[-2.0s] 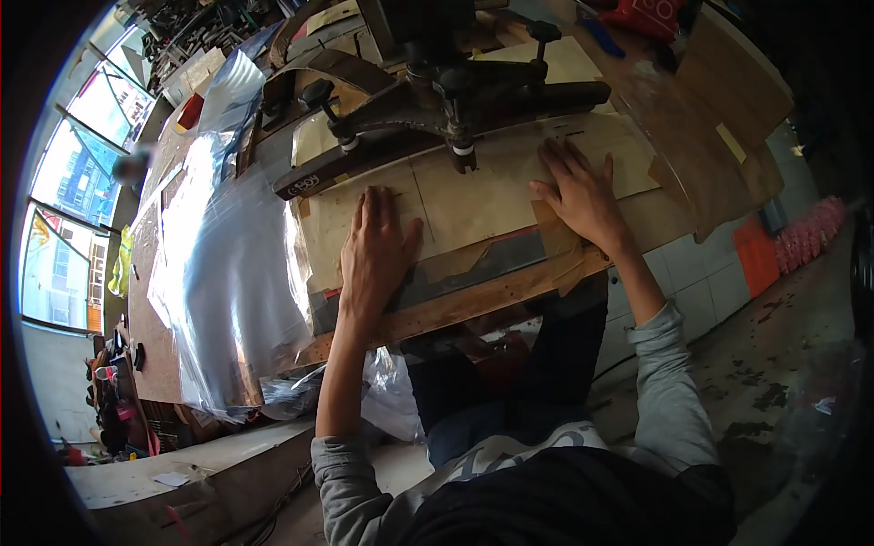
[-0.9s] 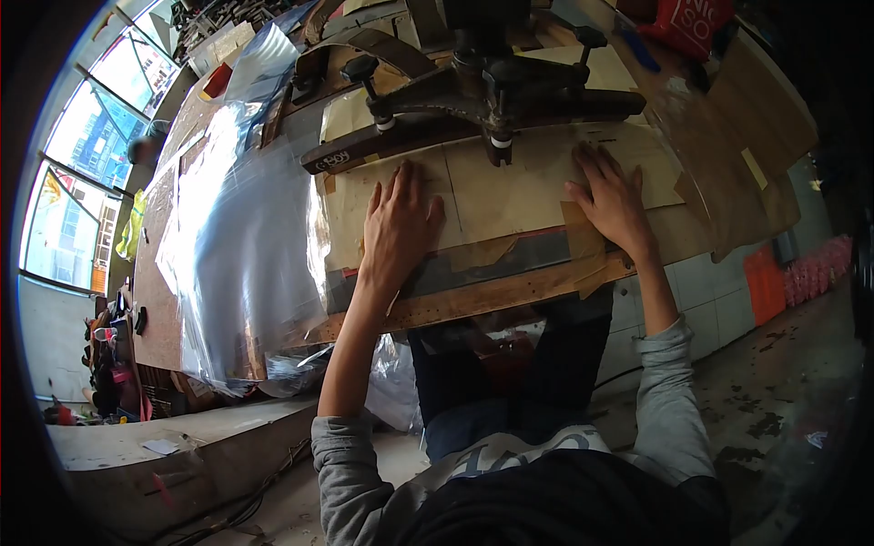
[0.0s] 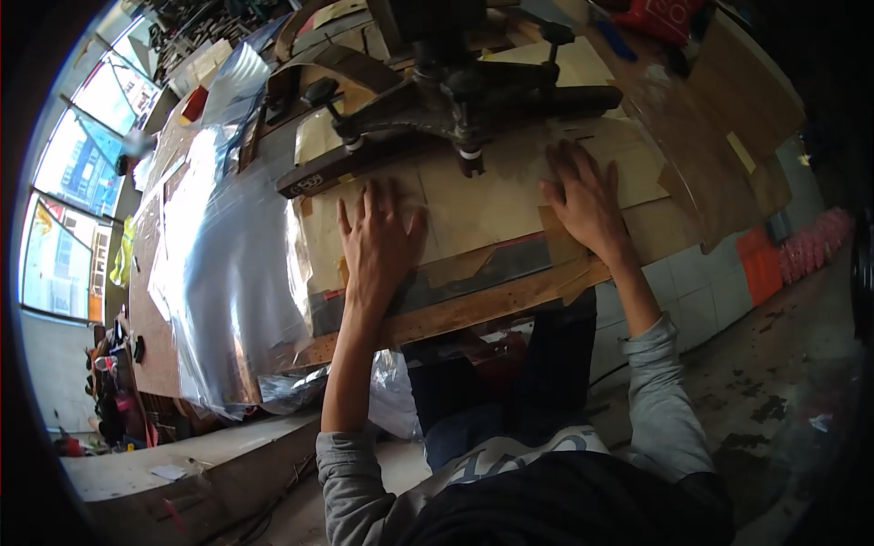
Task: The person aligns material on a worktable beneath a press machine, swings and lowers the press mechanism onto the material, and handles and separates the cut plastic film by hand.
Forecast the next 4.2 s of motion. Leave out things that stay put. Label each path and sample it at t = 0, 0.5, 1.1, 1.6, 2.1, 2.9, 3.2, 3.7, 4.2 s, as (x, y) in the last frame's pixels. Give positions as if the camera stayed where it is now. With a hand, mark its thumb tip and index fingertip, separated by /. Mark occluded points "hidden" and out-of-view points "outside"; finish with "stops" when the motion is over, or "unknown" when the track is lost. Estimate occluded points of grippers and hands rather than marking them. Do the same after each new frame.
large clear plastic sheet: (483, 232) (485, 232) (483, 231) (483, 231) (478, 234) (478, 233) (479, 232) (483, 239) (466, 254)
left hand: (417, 210)/(386, 180) (417, 206)/(391, 175) (409, 204)/(386, 174) (409, 205)/(385, 175) (410, 204)/(385, 182) (403, 201)/(386, 180) (403, 203)/(387, 181) (427, 270)/(400, 232) (416, 334)/(394, 317)
right hand: (544, 184)/(555, 151) (544, 181)/(553, 150) (541, 178)/(548, 145) (540, 175)/(546, 143) (541, 174)/(543, 141) (541, 172)/(544, 141) (540, 174)/(545, 142) (540, 204)/(545, 186) (546, 300)/(537, 259)

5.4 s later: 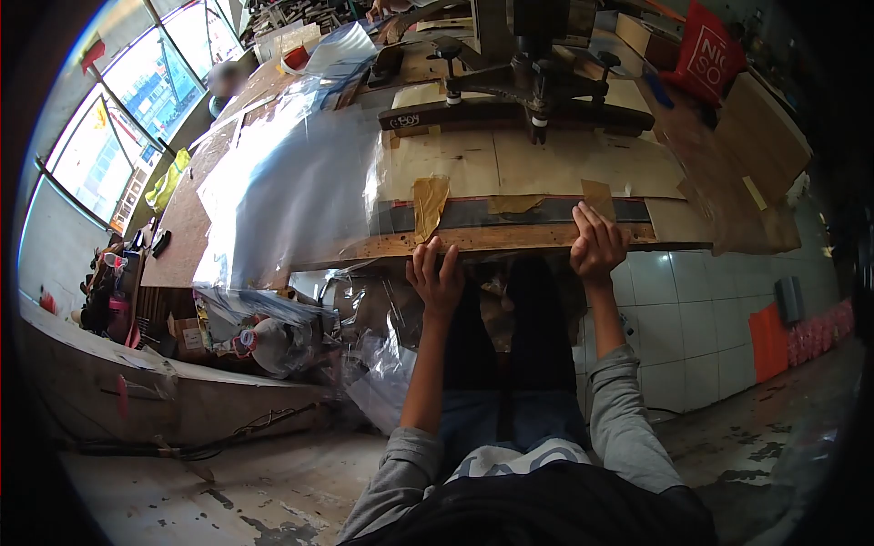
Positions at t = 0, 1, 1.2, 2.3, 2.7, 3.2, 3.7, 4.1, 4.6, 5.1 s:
large clear plastic sheet: (522, 195) (522, 195) (522, 195) (510, 189) (513, 187) (521, 248) (530, 259) (476, 261) (299, 210) (288, 183)
right hand: (583, 232)/(577, 209) (583, 231)/(577, 209) (583, 232)/(577, 209) (551, 229)/(550, 213) (580, 181)/(575, 162) (595, 335)/(583, 304) (609, 243)/(632, 217) (576, 224)/(577, 196) (376, 139)/(371, 119) (539, 162)/(540, 171)

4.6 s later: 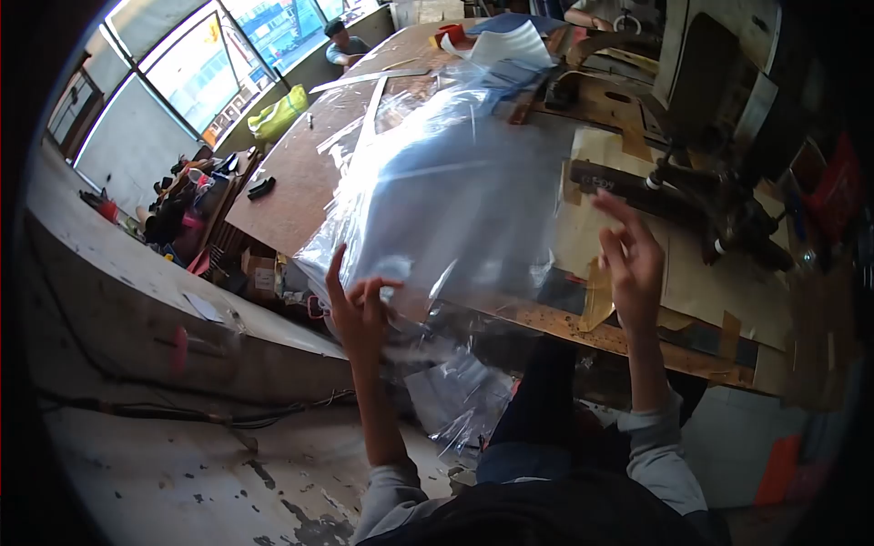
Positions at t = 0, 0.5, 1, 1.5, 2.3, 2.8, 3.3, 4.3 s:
large clear plastic sheet: (478, 259) (464, 214) hidden hidden hidden hidden hidden hidden
clear plastic film piece: hidden hidden (813, 306) (813, 306) (813, 305) (812, 312) (776, 376) (742, 377)
left hand: (376, 272)/(343, 245) (395, 217)/(363, 183) (651, 311)/(656, 295) (641, 303)/(646, 294) (635, 302)/(636, 298) (632, 302)/(631, 297) (681, 373)/(678, 370) (688, 409)/(696, 403)
right hand: (600, 229)/(598, 198) (719, 316)/(711, 315) (788, 288)/(789, 276) (795, 278)/(794, 261) (792, 283)/(794, 277) (788, 283)/(791, 286) (777, 431)/(793, 390) (782, 396)/(792, 375)

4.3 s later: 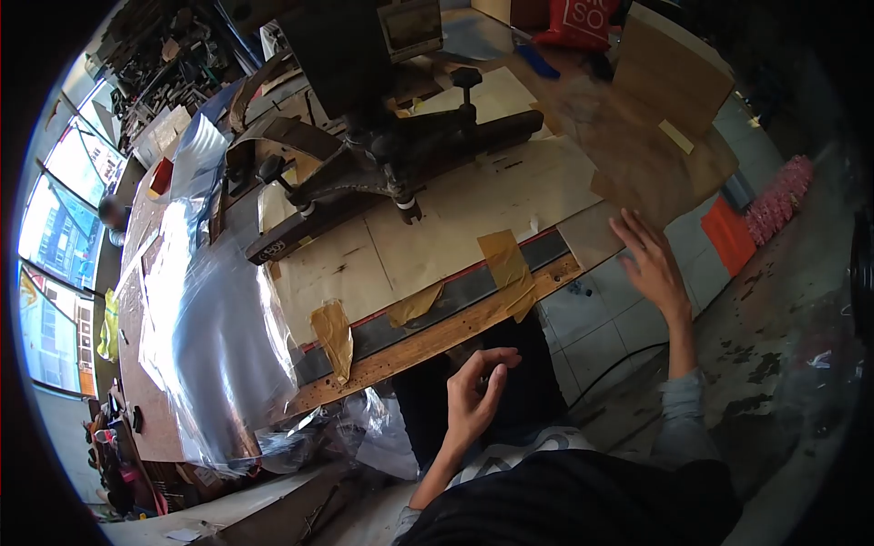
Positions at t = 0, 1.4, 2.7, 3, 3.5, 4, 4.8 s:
clear plastic film piece: (574, 259) (438, 347) (420, 330) (419, 330) (415, 331) stops
left hand: (502, 367)/(509, 352) (414, 440)/(442, 390) (465, 417)/(452, 401) (462, 417)/(452, 404) (475, 407)/(452, 402) (462, 399)/(447, 399) (443, 409)/(427, 393)
right hand: (635, 242)/(628, 216) (513, 407)/(478, 398) (472, 405)/(436, 380) (473, 405)/(435, 380) (472, 407)/(435, 381) (461, 404)/(428, 371) (467, 374)/(463, 370)

